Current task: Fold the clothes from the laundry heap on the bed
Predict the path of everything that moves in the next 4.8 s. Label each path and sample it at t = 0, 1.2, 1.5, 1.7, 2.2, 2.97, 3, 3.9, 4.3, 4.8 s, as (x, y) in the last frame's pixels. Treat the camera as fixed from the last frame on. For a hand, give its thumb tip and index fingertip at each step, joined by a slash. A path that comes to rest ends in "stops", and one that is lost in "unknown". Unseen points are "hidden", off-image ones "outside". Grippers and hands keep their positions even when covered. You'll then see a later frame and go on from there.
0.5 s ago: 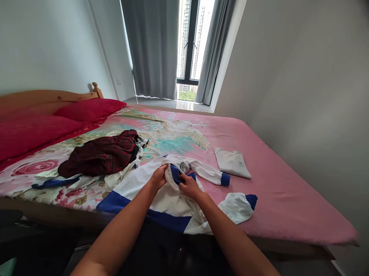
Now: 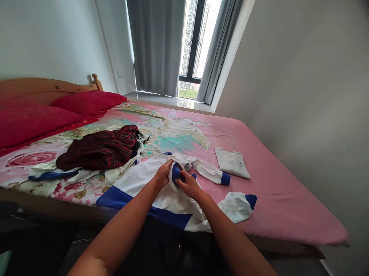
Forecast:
right hand: (179, 179)/(178, 176) (187, 174)/(184, 171) (194, 169)/(192, 169) (193, 181)/(193, 178) (194, 194)/(192, 186) (171, 212)/(167, 209) (170, 213)/(166, 211) (179, 187)/(176, 186) (180, 189)/(179, 189) (181, 190)/(180, 189)

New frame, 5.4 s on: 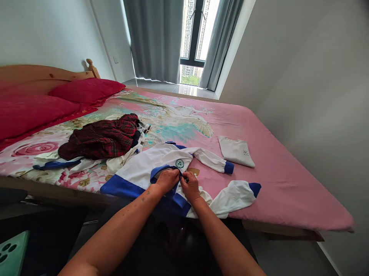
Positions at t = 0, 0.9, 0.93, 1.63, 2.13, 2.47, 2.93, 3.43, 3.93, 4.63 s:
left hand: (177, 176)/(178, 177) (176, 176)/(176, 176) (177, 177)/(176, 176) (180, 175)/(175, 171) (180, 176)/(175, 172) (180, 177)/(177, 173) (179, 184)/(174, 185) (175, 180)/(173, 180) (177, 180)/(176, 180) (179, 185)/(174, 180)
right hand: (183, 177)/(181, 176) (182, 177)/(181, 177) (182, 177)/(181, 177) (183, 177)/(183, 177) (182, 178)/(182, 177) (183, 178)/(185, 178) (185, 175)/(187, 175) (174, 175)/(173, 174) (179, 180)/(177, 179) (178, 182)/(178, 184)

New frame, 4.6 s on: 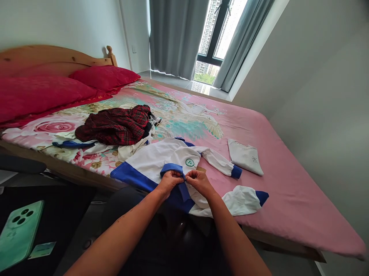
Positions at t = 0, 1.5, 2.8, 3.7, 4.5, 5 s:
white and blue long-sleeved polo shirt: (174, 170) (174, 172) (180, 171) (182, 172) (182, 171) (179, 170)
left hand: (186, 180)/(181, 175) (188, 179)/(183, 176) (168, 158)/(166, 162) (181, 160)/(180, 156) (175, 146)/(180, 145) (171, 142)/(175, 138)
right hand: (185, 178)/(185, 179) (189, 181)/(188, 182) (216, 212)/(215, 202) (208, 219)/(204, 211) (208, 208)/(205, 202) (210, 195)/(210, 190)

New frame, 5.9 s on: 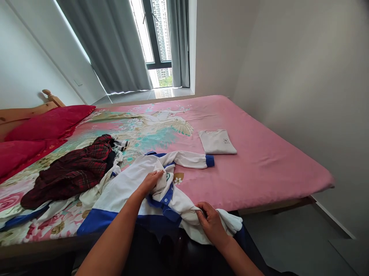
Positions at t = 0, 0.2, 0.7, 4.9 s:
left hand: (157, 167)/(159, 169) (116, 168)/(124, 161) (123, 193)/(126, 183) (140, 150)/(142, 152)
right hand: (198, 211)/(195, 209) (196, 212)/(193, 211) (192, 213)/(192, 209) (203, 187)/(202, 188)

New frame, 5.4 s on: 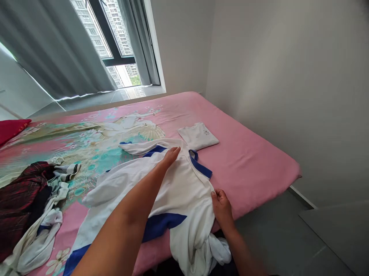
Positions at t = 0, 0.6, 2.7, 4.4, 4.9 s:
white and blue long-sleeved polo shirt: (159, 192) (155, 199) (148, 204) (149, 203) (163, 199)
left hand: (182, 147)/(180, 149) (73, 259)/(69, 263) unknown
right hand: (213, 193)/(212, 193) (216, 237)/(225, 223) (220, 190)/(220, 187) (212, 168)/(214, 166) (201, 156)/(202, 152)

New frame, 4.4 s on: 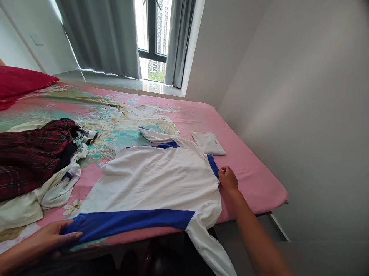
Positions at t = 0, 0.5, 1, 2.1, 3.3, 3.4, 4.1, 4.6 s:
white and blue long-sleeved polo shirt: (156, 184) (165, 185) (149, 188) (138, 192) (139, 192) (139, 191) (132, 187) (127, 190)
right hand: (219, 170)/(220, 170) (210, 158)/(211, 156) (128, 151)/(127, 149) (136, 156)/(136, 152) (137, 149)/(138, 148) (144, 137)/(144, 134) (117, 143)/(119, 139) (111, 159)/(116, 151)

